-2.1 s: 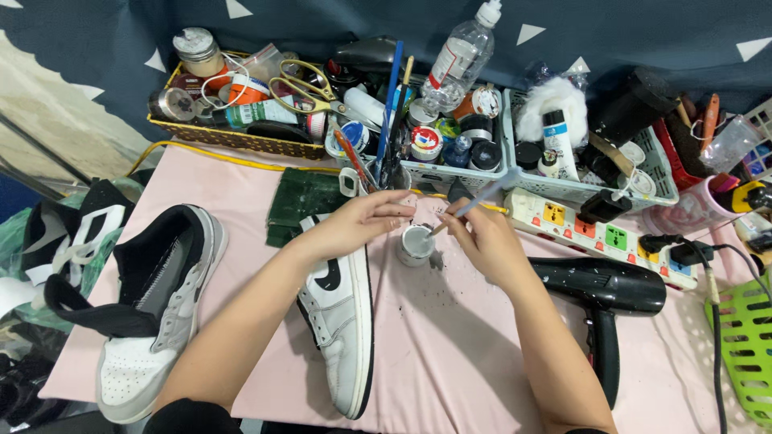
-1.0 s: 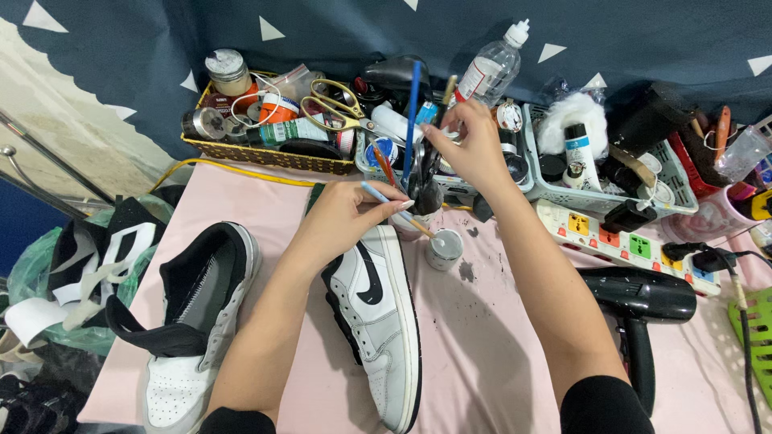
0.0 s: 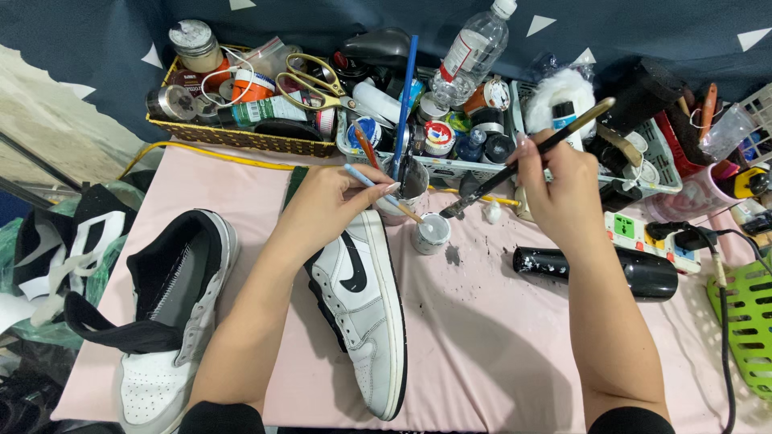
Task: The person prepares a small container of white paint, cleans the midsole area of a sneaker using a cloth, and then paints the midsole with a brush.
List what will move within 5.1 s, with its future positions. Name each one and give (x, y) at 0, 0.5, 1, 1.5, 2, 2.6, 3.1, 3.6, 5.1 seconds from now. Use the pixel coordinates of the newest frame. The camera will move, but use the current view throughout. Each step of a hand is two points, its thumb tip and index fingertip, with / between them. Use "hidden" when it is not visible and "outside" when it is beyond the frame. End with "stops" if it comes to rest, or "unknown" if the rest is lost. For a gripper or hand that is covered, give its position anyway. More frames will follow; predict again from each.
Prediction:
light blue-handled paintbrush: (387, 197) (383, 195) (386, 199) (389, 201) (387, 204) (391, 204) (389, 204) (391, 202) (563, 254)
black paintbrush with gold tip: (527, 158) (432, 139) (551, 133) (551, 132) (493, 134) (544, 144) (477, 130) (512, 156) (417, 109)
small jar of white paint: (431, 234) (431, 234) (431, 234) (431, 234) (431, 234) (431, 234) (431, 234) (431, 234) (452, 239)
left hand: (384, 191)/(389, 185) (386, 193)/(390, 187) (386, 195)/(391, 188) (387, 197)/(392, 189) (390, 199)/(394, 193) (391, 200)/(396, 193) (393, 201)/(397, 195) (392, 198)/(397, 191) (438, 272)/(441, 224)
right hand: (526, 142)/(521, 157) (415, 138)/(434, 149) (541, 109)/(534, 140) (546, 108)/(538, 137) (493, 115)/(492, 127) (540, 123)/(533, 146) (465, 117)/(467, 139) (505, 130)/(509, 156) (545, 245)/(538, 253)

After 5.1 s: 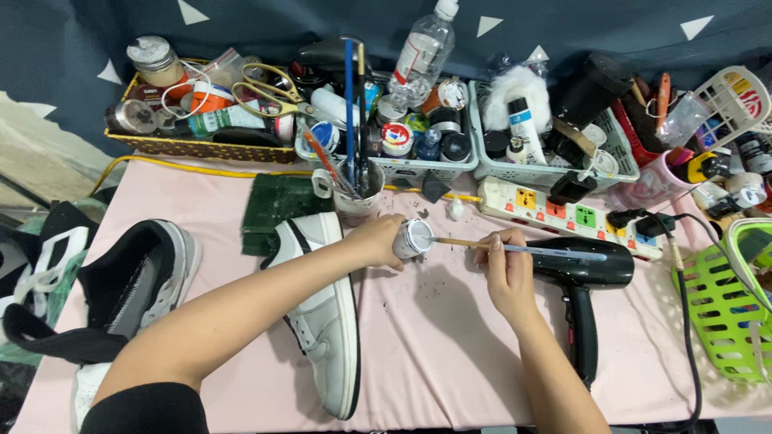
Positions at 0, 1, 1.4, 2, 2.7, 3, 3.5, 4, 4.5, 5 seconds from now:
light blue-handled paintbrush: (513, 247) (528, 281) (507, 285) (508, 286) (519, 277) (512, 272) (514, 279) (507, 278) (511, 275) (528, 275)
small jar of white paint: (413, 239) (389, 206) (389, 208) (388, 210) (387, 208) (385, 205) (384, 204) (385, 204) (384, 203) (386, 210)
left hand: (400, 272)/(403, 225) (399, 231)/(375, 186) (396, 230)/(387, 181) (397, 231)/(385, 183) (393, 229)/(385, 183) (391, 228)/(381, 180) (389, 227)/(379, 179) (391, 226)/(381, 180) (390, 226)/(381, 178) (393, 237)/(391, 181)
right hand: (496, 239)/(490, 248) (470, 242)/(467, 239) (464, 244)/(463, 242) (452, 256)/(452, 253) (462, 235)/(462, 233) (461, 237)/(460, 237) (457, 242)/(459, 239) (451, 249)/(449, 245) (459, 240)/(449, 233) (437, 240)/(443, 240)

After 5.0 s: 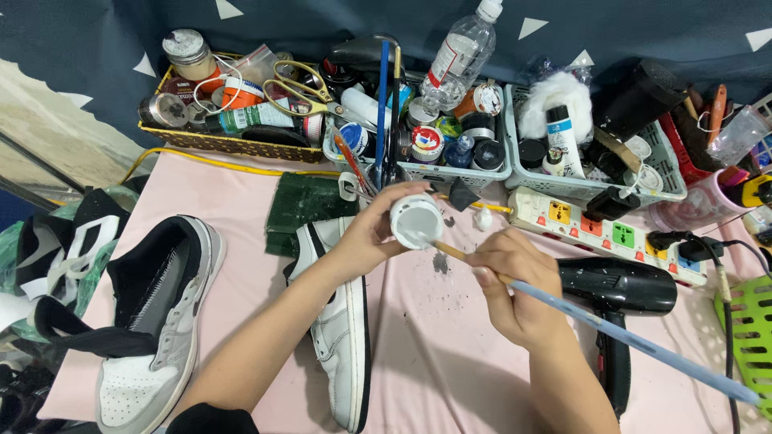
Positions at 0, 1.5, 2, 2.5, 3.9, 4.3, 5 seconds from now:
light blue-handled paintbrush: (572, 310) (585, 275) (602, 248) (573, 265) (556, 323) (547, 319) (564, 296)
small jar of white paint: (416, 221) (426, 228) (429, 233) (403, 234) stops
left hand: (422, 249)/(423, 191) (427, 264)/(428, 203) (422, 255)/(429, 210) (380, 206)/(411, 213) (379, 198)/(412, 213) stops
right hand: (471, 261)/(478, 262) (490, 251)/(492, 255) (529, 227)/(525, 234) (499, 247)/(495, 244) (471, 262)/(474, 260) (464, 265)/(466, 265) (465, 263)/(473, 260)

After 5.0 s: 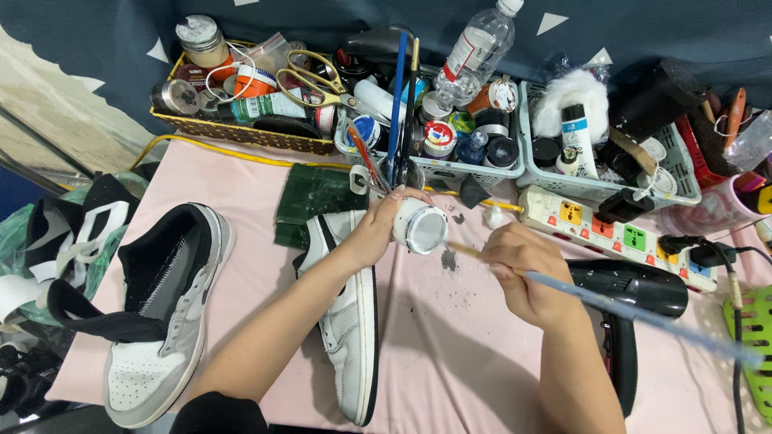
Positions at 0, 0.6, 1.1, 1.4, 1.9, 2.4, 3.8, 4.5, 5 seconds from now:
light blue-handled paintbrush: (585, 295) (579, 281) (578, 263) (566, 308) (581, 281) (603, 249) (608, 235) (606, 240) (616, 216)
small jar of white paint: (420, 225) (423, 225) (423, 222) (422, 225) (421, 219) (425, 207) (419, 203) (428, 207) (435, 207)
left hand: (398, 187)/(429, 207) (400, 187)/(430, 206) (402, 186)/(433, 206) (403, 186)/(434, 203) (398, 184)/(429, 198) (420, 208)/(416, 181) (408, 200)/(410, 178) (426, 215)/(420, 182) (434, 225)/(428, 184)
right hand: (484, 259)/(493, 256) (498, 241)/(498, 241) (501, 250)/(496, 248) (485, 257)/(491, 256) (507, 253)/(503, 256) (541, 224)/(530, 231) (577, 220)/(573, 217) (539, 219)/(538, 222) (566, 199)/(562, 216)

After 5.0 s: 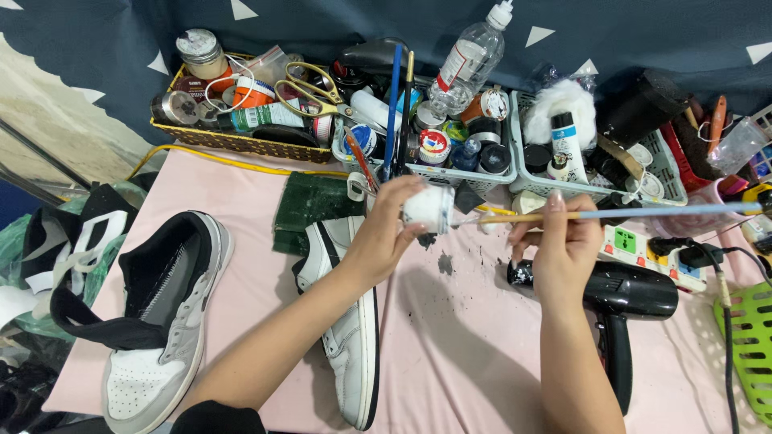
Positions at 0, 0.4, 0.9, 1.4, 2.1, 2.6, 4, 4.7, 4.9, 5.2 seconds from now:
light blue-handled paintbrush: (603, 215) (610, 213) (601, 270) (606, 229) (604, 244) (631, 220) (614, 211) (481, 187) (481, 186) (455, 171)
small jar of white paint: (428, 209) (424, 201) (430, 213) (419, 205) (433, 211) (444, 218) (443, 244) stops
left hand: (428, 227)/(421, 186) (415, 212)/(411, 180) (413, 214)/(426, 186) (400, 200)/(411, 178) (429, 228)/(424, 187) (441, 246)/(443, 192) (430, 265)/(444, 195) (476, 194)/(478, 179) (476, 197)/(477, 184) (459, 179)/(455, 169)
right hand: (555, 198)/(552, 215) (611, 187)/(597, 214) (554, 232)/(553, 253) (623, 205)/(609, 230) (541, 218)/(538, 227) (612, 200)/(604, 215) (552, 209)/(555, 221) (477, 211)/(478, 202) (479, 208)/(481, 204) (504, 229)/(492, 225)

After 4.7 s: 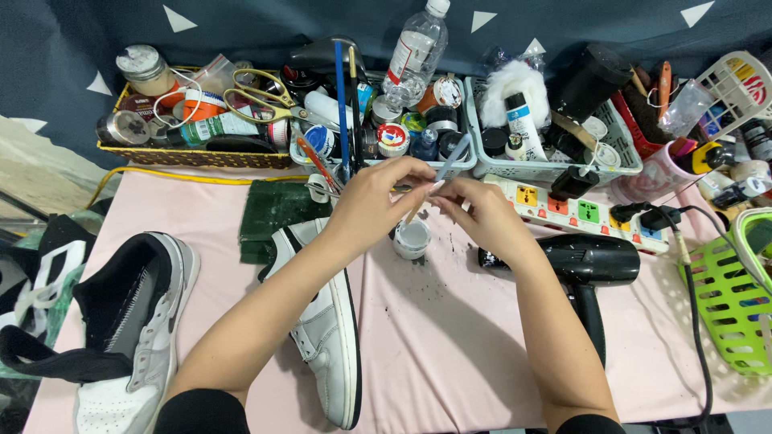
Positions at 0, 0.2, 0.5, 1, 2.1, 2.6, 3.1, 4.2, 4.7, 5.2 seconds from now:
light blue-handled paintbrush: (437, 181) (436, 180) (409, 167) (391, 163) (374, 156) (375, 157) (377, 156) (369, 157) (363, 160) (361, 159)
small white cotton wad: hidden hidden hidden (453, 209) (411, 221) (415, 223) (417, 224) (410, 230) stops
left hand: (431, 189)/(431, 173) (432, 192)/(433, 179) (413, 176)/(409, 165) (397, 173)/(394, 168) (381, 165)/(377, 159) (381, 166)/(377, 156) (380, 166)/(383, 150) (382, 165)/(367, 171) (377, 162)/(358, 170) (375, 160)/(358, 170)
right hand: (438, 205)/(438, 196) (442, 201)/(443, 197) (472, 219)/(461, 216) (463, 224)/(462, 208) (422, 235)/(415, 224) (429, 230)/(421, 215) (431, 234)/(423, 219) (425, 244)/(421, 235) (424, 241)/(418, 231) (422, 236)/(417, 227)

